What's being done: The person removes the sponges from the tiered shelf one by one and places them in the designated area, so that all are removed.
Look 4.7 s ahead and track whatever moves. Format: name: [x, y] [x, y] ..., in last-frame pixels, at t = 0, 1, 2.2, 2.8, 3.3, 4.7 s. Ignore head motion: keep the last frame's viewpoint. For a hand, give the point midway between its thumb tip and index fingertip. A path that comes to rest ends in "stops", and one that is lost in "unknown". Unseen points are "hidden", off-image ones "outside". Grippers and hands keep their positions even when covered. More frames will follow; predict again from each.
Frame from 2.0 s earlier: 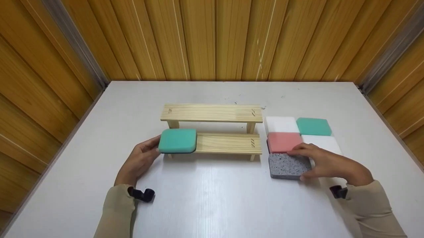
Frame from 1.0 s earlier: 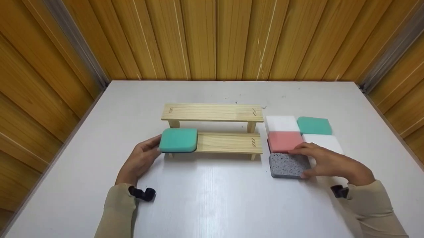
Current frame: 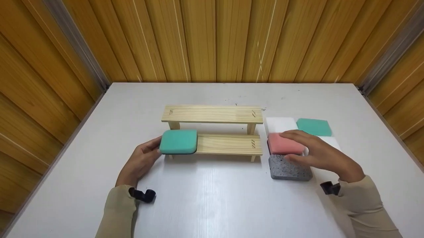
green sponge with dark scouring pad: [178, 141] [178, 141] [178, 141] [178, 142] [178, 142] [189, 145]
right hand: [286, 149] [248, 139] [203, 141] [193, 144] [187, 144] [199, 148]

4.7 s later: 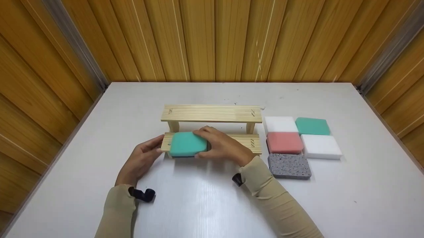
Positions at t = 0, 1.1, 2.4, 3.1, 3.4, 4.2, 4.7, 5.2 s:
green sponge with dark scouring pad: [188, 144] [207, 145] [237, 144] [251, 143] [259, 143] [280, 143] [289, 145] [302, 147]
right hand: [198, 147] [216, 146] [248, 145] [261, 145] [269, 145] [292, 145] [300, 147] [313, 149]

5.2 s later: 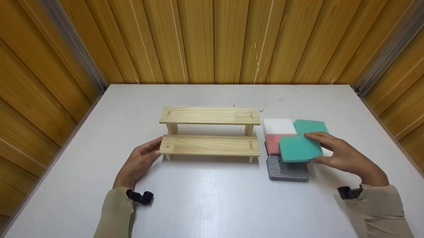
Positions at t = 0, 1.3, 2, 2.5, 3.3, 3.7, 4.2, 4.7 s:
green sponge with dark scouring pad: [300, 149] [328, 155] [332, 162] [332, 165] [333, 167] [331, 167] [328, 168] [327, 168]
right hand: [311, 151] [339, 158] [343, 164] [342, 167] [343, 169] [341, 169] stops

